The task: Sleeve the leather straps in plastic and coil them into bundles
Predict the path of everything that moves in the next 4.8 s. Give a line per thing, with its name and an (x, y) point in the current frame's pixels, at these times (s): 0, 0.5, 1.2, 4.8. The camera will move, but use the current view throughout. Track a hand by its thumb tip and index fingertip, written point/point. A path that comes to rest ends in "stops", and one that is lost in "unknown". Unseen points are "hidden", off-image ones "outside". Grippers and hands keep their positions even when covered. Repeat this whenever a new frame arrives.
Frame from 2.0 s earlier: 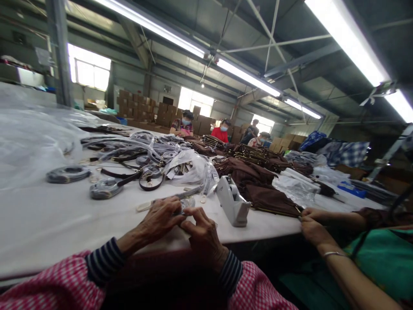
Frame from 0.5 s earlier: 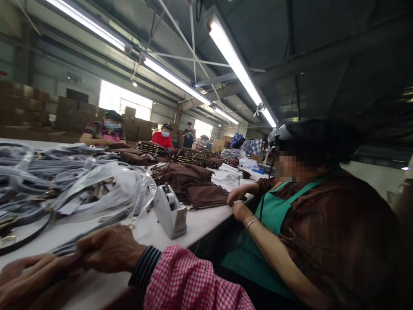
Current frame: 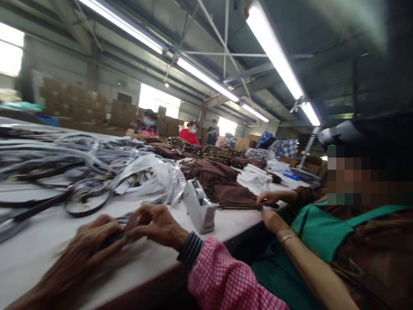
coiled strap in clear plastic: (121, 229) (114, 233) (117, 235) hidden
left hand: (127, 236)/(125, 239) (120, 237)/(112, 246) (121, 241)/(115, 250) unknown
right hand: (117, 240)/(128, 227) (124, 226)/(124, 232) (133, 213)/(129, 221) (210, 202)/(213, 207)

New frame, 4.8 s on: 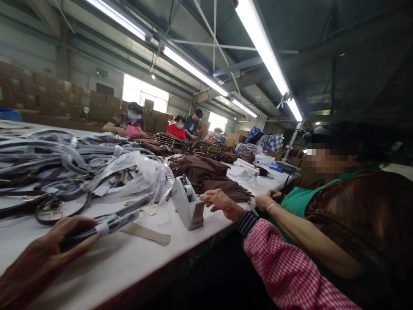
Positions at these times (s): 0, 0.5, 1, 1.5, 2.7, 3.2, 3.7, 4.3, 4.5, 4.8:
coiled strap in clear plastic: hidden (91, 228) (84, 222) (87, 224) hidden (64, 274) (54, 300) hidden hidden hidden
dark leather strap with metal clasps: (63, 207) (63, 207) (63, 207) (63, 207) (63, 207) (63, 207) (63, 207) (63, 207) (55, 212) (53, 220)
piece of clear tape: (199, 198) (200, 200) (201, 215) (99, 226) hidden hidden hidden hidden hidden hidden
right hand: (199, 198)/(202, 202) (200, 200)/(204, 201) (199, 216)/(208, 218) (93, 228)/(108, 234) unknown

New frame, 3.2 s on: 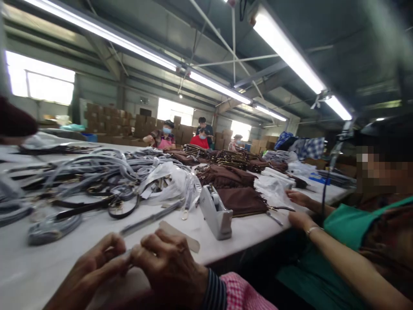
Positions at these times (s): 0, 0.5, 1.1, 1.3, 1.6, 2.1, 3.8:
coiled strap in clear plastic: (128, 257) (122, 276) hidden hidden hidden hidden hidden
dark leather strap with metal clasps: (124, 207) (124, 207) (124, 207) (117, 209) (116, 215) (116, 266) (75, 227)
left hand: (129, 252)/(120, 262) (129, 271)/(127, 268) (118, 231)/(122, 231) (114, 226)/(119, 228) (111, 219)/(120, 210) (114, 218)/(115, 217) (140, 225)/(148, 216)
right hand: (133, 263)/(132, 258) (141, 277)/(142, 270) (132, 190)/(126, 191) (127, 208)/(122, 209) (121, 218)/(121, 220) outside/(137, 286) (190, 191)/(188, 190)

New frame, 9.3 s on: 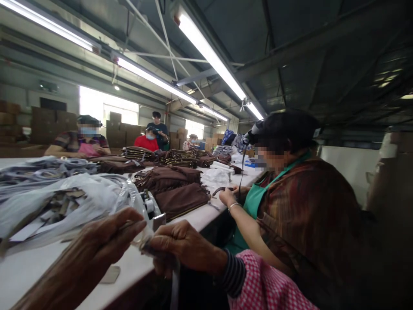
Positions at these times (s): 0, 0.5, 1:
dark leather strap with metal clasps: (158, 250) (185, 233) (163, 246)
long clear plastic sleeve: (158, 248) (185, 233) (163, 246)
left hand: (144, 234)/(136, 229) (153, 222)/(160, 207) (141, 200)/(139, 210)
right hand: (151, 240)/(150, 257) (174, 217)/(178, 230) (152, 223)/(151, 215)

